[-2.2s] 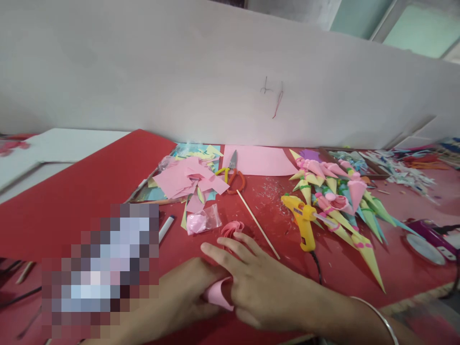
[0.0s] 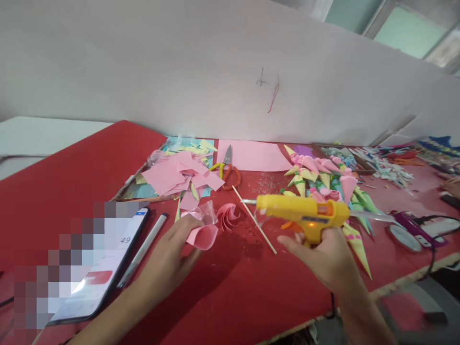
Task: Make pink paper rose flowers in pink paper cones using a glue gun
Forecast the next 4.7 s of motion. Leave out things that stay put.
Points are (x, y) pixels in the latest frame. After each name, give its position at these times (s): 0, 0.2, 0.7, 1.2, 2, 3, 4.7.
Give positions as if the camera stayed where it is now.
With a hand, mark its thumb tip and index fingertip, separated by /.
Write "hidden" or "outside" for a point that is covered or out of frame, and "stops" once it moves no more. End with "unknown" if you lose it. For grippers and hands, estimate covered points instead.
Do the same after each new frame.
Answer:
yellow hot glue gun: (305, 212) (275, 229) (256, 237) (253, 236) (258, 230) (255, 234) (255, 235)
pink paper cone: (201, 237) (200, 241) (201, 251) (197, 250) stops
left hand: (201, 236)/(205, 237) (198, 239)/(206, 234) (191, 242)/(205, 240) (190, 243)/(201, 238) (194, 242)/(198, 241) (196, 248)/(198, 244) (201, 257)/(210, 249)
right hand: (281, 233)/(293, 244) (260, 247)/(259, 243) (252, 251)/(251, 248) (263, 254)/(267, 258) (274, 240)/(265, 240) (275, 243)/(262, 229) (270, 240)/(267, 234)

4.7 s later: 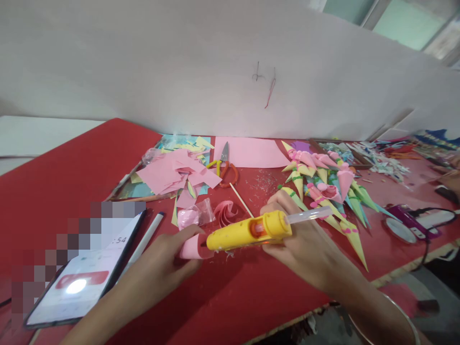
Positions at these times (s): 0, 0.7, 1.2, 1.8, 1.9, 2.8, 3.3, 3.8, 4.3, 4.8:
right hand: (267, 237)/(263, 230) (267, 230)/(261, 230) (263, 232)/(259, 225) (268, 239)/(259, 235) (269, 241)/(262, 238) (249, 245)/(247, 233) (257, 243)/(251, 245) (266, 242)/(254, 236) (268, 227)/(258, 224) (264, 235)/(254, 232)

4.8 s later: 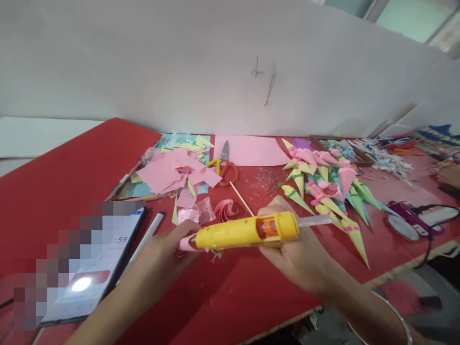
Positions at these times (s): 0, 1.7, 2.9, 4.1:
yellow hot glue gun: (249, 232) (289, 197) stops
pink paper cone: (185, 244) (199, 251) (199, 251) hidden
pink paper rose swirl: (226, 211) (226, 211) (216, 227) (198, 252)
left hand: (198, 244)/(201, 241) (161, 250)/(168, 226) (213, 256)/(203, 210) (206, 255)/(204, 252)
right hand: (264, 234)/(254, 231) (296, 221)/(303, 212) (226, 222)/(220, 226) (218, 249)/(213, 240)

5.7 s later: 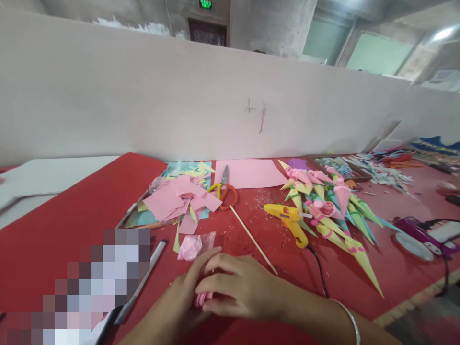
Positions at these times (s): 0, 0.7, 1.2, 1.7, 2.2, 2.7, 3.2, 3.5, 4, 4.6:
pink paper rose swirl: (203, 298) (202, 289) (202, 287) (201, 287) (218, 276) (224, 267) (226, 254) (225, 254) (221, 255) (218, 247)
right hand: (198, 310)/(193, 297) (203, 300)/(191, 285) (209, 299)/(188, 285) (199, 333)/(200, 268) (198, 296)/(205, 277) (212, 278)/(212, 272) (220, 254)/(222, 247) (220, 252)/(222, 251) (220, 248)/(221, 250) (226, 252)/(224, 243)

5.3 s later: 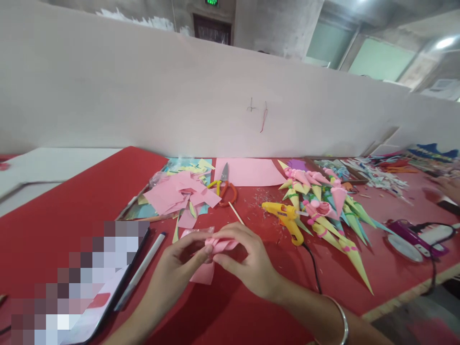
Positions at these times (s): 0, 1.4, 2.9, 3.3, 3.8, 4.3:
left hand: (216, 245)/(217, 240) (213, 252)/(217, 248) (217, 258)/(217, 253) (215, 256)/(215, 254) (177, 274)/(189, 263) (121, 266)/(137, 245)
right hand: (213, 258)/(209, 241) (220, 243)/(221, 242) (220, 250)/(220, 247) (218, 255)/(219, 246) (221, 252)/(222, 247) (225, 241)/(226, 237)

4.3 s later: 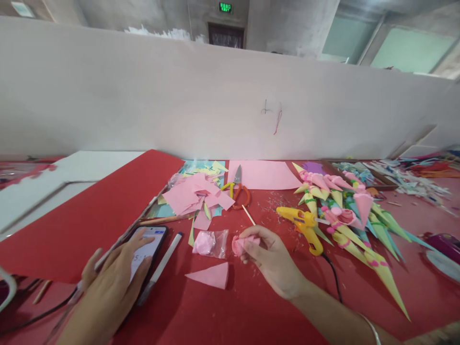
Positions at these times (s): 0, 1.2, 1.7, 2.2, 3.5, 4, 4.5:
pink paper cone: (213, 276) (224, 256) (226, 259) (223, 258) (223, 258) (223, 259) (228, 262)
pink paper rose swirl: (245, 245) (249, 249) (245, 255) (243, 254) (239, 255) (234, 252) (239, 250)
left hand: (144, 261)/(157, 242) (227, 252)/(227, 219) (232, 257)/(233, 222) (228, 255)/(232, 225) (227, 258)/(232, 227) (236, 262)/(238, 228) (239, 273)/(244, 242)
right hand: (241, 245)/(242, 240) (244, 253)/(247, 245) (236, 263)/(239, 253) (235, 259)/(238, 254) (236, 262)/(230, 254) (239, 261)/(231, 245) (246, 241)/(245, 243)

